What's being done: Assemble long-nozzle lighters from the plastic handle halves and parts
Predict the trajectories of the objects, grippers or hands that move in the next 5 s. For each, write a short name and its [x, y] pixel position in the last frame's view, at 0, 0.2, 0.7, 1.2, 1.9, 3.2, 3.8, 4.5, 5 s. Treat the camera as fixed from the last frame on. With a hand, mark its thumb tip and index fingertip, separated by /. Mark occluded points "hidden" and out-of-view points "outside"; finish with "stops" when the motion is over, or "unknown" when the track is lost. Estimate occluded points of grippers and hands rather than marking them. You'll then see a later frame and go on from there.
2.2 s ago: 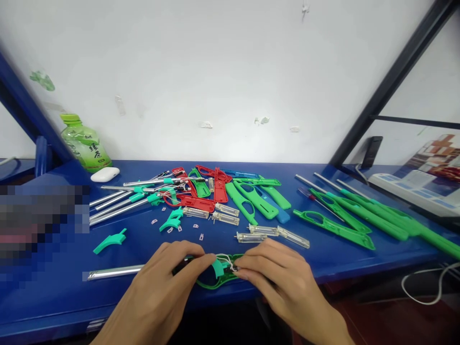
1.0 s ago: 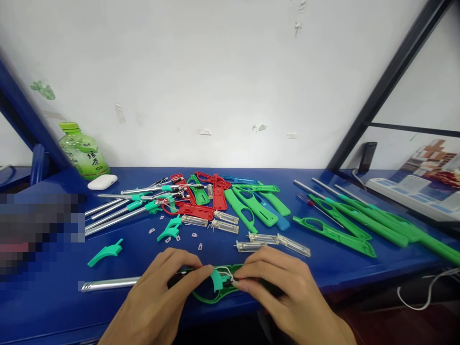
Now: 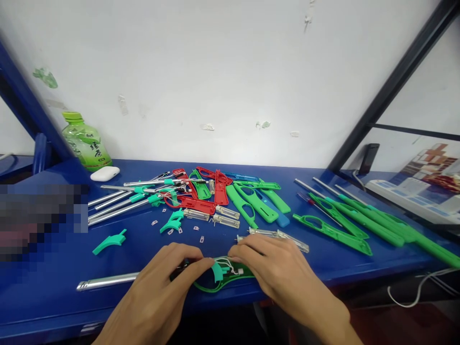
left hand: [183, 270]/[213, 260] [186, 269]/[213, 261] [187, 265]/[214, 262] [180, 266]/[213, 261] [199, 277]/[219, 272] [172, 281]/[184, 270] [175, 277]/[189, 278] [156, 284]/[187, 275] [163, 276]/[189, 258]
right hand: [240, 255]/[231, 260] [233, 249]/[230, 250] [239, 270]/[238, 272] [236, 270]/[235, 275] [228, 273]/[235, 278] [233, 286]/[233, 272] [230, 287]/[230, 275] [230, 286]/[230, 276] [312, 229]/[306, 229]

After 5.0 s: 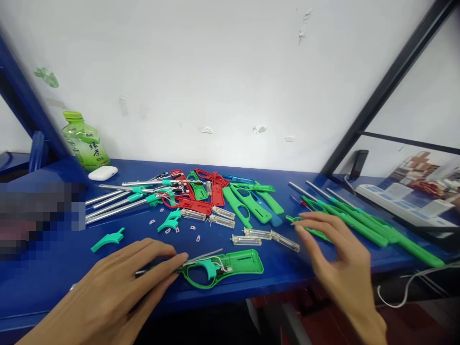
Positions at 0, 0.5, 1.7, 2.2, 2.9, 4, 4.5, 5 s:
clear fuel tank: [257, 234] [257, 234] [257, 236] [262, 235] [249, 231] [223, 268] [220, 269] [218, 268]
small metal lever clip: [193, 227] [193, 227] hidden hidden [200, 221] [211, 256] [210, 260] [209, 263]
left hand: [161, 273]/[186, 256] [167, 232]/[176, 229] [190, 230]/[186, 225] [187, 227]/[184, 224] [192, 222]/[194, 230] [186, 268]/[207, 271] unknown
right hand: [302, 229]/[297, 229] [265, 235]/[257, 226] [264, 237]/[258, 233] [266, 236]/[259, 229] [257, 238]/[244, 227] [233, 277]/[216, 261] [229, 282]/[211, 259] [229, 282]/[210, 261]

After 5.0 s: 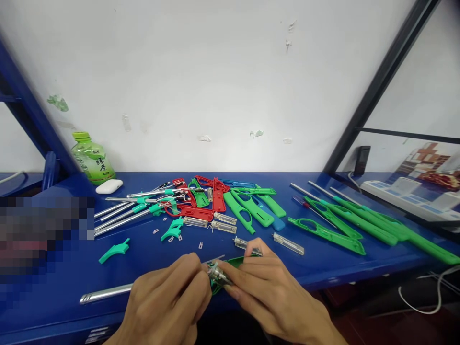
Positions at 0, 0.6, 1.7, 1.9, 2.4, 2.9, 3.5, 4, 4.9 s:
clear fuel tank: [220, 274] [250, 249] [241, 258] [240, 257] [238, 259] [239, 260] stops
small metal lever clip: [211, 269] [234, 250] hidden hidden hidden hidden hidden hidden hidden
left hand: [182, 272]/[197, 302] [202, 258]/[212, 246] [211, 261]/[224, 260] [211, 260]/[223, 263] [213, 260]/[226, 264] [212, 262]/[226, 267] [213, 263]/[226, 269] [214, 265]/[225, 271] [219, 268]/[227, 271]
right hand: [231, 287]/[212, 268] [256, 248]/[241, 249] [246, 250]/[236, 258] [247, 252]/[236, 257] [247, 254]/[233, 257] [248, 255]/[231, 258] [244, 259]/[230, 258] [249, 257]/[233, 257] [247, 254]/[234, 254]

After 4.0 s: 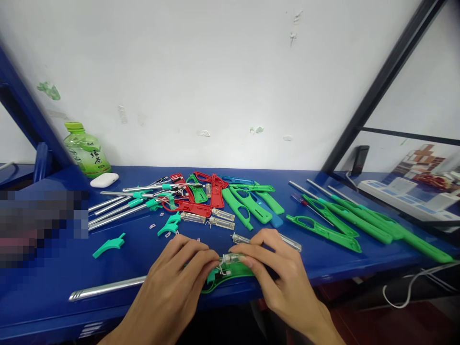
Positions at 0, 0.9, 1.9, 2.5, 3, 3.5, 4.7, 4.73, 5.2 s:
clear fuel tank: [235, 259] [237, 259] [242, 259] [241, 263] [241, 266] [240, 265] [246, 259] stops
green handle cover half: [326, 233] [326, 233] [326, 233] [326, 233] [326, 233] [326, 233] [329, 227] [330, 227] [292, 231]
left hand: [211, 261]/[222, 267] [217, 264]/[225, 267] [211, 269]/[219, 266] [210, 268]/[220, 264] [220, 282]/[230, 267] [223, 282]/[230, 273] [217, 280]/[225, 257] [217, 280]/[225, 257] [196, 265]/[215, 242]
right hand: [247, 253]/[231, 253] [245, 250]/[232, 251] [242, 258]/[234, 258] [243, 261]/[229, 261] [250, 266]/[227, 264] [249, 267]/[226, 264] [330, 230]/[324, 214] [331, 230]/[325, 213] [312, 250]/[294, 228]

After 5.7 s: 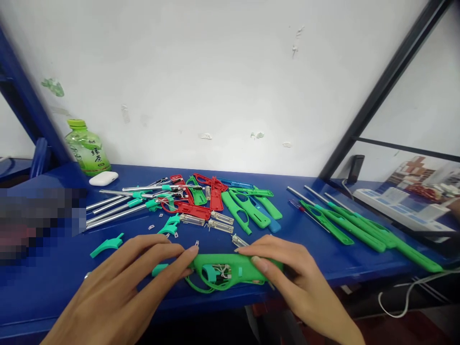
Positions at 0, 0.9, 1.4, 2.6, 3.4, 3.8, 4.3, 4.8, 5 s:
green lighter body with long metal nozzle: [207, 275] [206, 273] [205, 274] [205, 275] [204, 275] [214, 277] [215, 284] [211, 286] [209, 281]
green handle cover half: [230, 268] [226, 270] [225, 271] [223, 272] [223, 273] [234, 276] [235, 287] [233, 286] [228, 282]
left hand: [155, 276]/[192, 252] [187, 265]/[191, 255] [185, 267]/[189, 259] [152, 277]/[188, 257] [154, 270]/[171, 268] unknown
right hand: [253, 258]/[236, 254] [245, 283]/[236, 255] [246, 282]/[234, 256] [243, 281]/[231, 255] [240, 283]/[230, 258] [231, 294]/[226, 263] [235, 305]/[228, 270] [226, 307]/[219, 270] [227, 296]/[220, 262]

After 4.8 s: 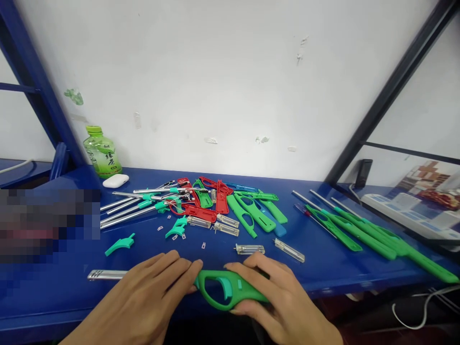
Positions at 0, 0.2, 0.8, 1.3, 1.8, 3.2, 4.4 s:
green lighter body with long metal nozzle: [218, 287] [216, 281] [210, 273] [209, 273] [209, 273] [209, 273] [189, 267]
green handle cover half: [239, 287] [235, 283] [229, 272] [228, 272] [228, 272] [228, 272] [210, 267]
purple screwdriver with red cap: [311, 217] [311, 217] [307, 214] [309, 215] [300, 237] [307, 218] [231, 243]
left hand: [160, 288]/[201, 271] [166, 276]/[198, 265] [153, 287]/[202, 257] [190, 243]/[202, 244] [195, 238]/[195, 249] [205, 220]/[204, 227] [186, 248]/[185, 252]
right hand: [234, 308]/[226, 271] [234, 297]/[227, 264] [308, 215]/[300, 211] [310, 208]/[306, 207] [291, 235]/[281, 230] [295, 221]/[292, 212] [221, 248]/[238, 256]

